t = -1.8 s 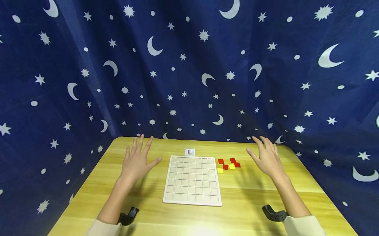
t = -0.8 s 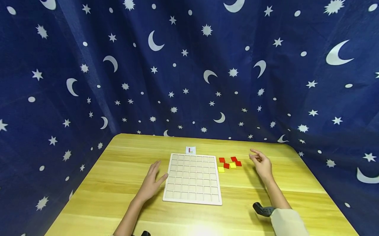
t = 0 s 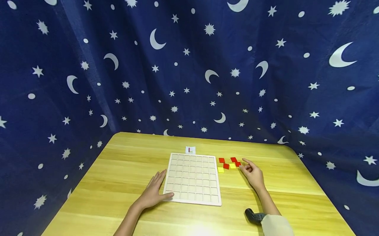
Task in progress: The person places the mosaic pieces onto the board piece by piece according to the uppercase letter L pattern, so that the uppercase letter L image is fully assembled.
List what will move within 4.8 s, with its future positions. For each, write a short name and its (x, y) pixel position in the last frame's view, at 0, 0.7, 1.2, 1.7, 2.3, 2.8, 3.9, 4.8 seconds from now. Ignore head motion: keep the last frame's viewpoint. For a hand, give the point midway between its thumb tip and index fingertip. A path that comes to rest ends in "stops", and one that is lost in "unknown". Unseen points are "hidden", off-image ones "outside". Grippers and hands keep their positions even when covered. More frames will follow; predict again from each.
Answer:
red square tile: (237, 164) (238, 164) (238, 165) (238, 166) (233, 166) (215, 158) (187, 159) (186, 164)
right hand: (246, 164) (242, 165) (243, 167) (242, 169) (238, 169) (220, 161) (191, 160) (189, 167)

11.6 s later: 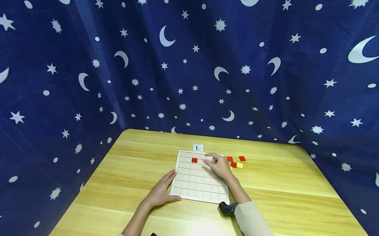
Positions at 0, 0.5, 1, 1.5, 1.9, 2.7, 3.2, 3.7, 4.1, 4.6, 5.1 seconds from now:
red square tile: (242, 159) (242, 159) (242, 159) (242, 159) (242, 158) (242, 159) (242, 158) (237, 157) (223, 154) (202, 156) (195, 161)
right hand: (208, 160) (233, 157) (248, 156) (248, 158) (247, 160) (247, 161) (249, 162) (242, 160) (229, 157) (208, 159) (200, 164)

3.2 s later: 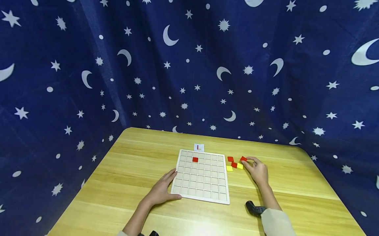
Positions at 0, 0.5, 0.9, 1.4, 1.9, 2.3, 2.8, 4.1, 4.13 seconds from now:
red square tile: (243, 159) (238, 157) (224, 154) (203, 156) (196, 160) (195, 164) stops
right hand: (249, 162) (243, 160) (230, 157) (209, 159) (200, 163) (199, 166) stops

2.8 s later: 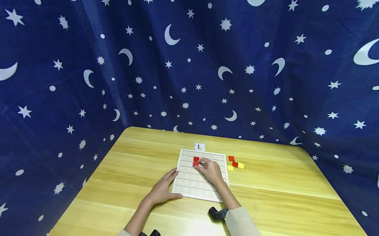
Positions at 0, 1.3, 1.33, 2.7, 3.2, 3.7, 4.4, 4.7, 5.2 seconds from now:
right hand: (200, 166) (200, 166) (200, 166) (201, 164) (210, 163) (230, 157) (237, 158) stops

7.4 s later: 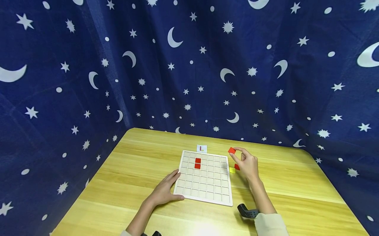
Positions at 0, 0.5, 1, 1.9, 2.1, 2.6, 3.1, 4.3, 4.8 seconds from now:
red square tile: (232, 151) (225, 152) (217, 155) (205, 164) (203, 165) (200, 168) (199, 170) stops
right hand: (237, 153) (230, 155) (222, 158) (210, 166) (208, 168) (204, 171) (202, 173) stops

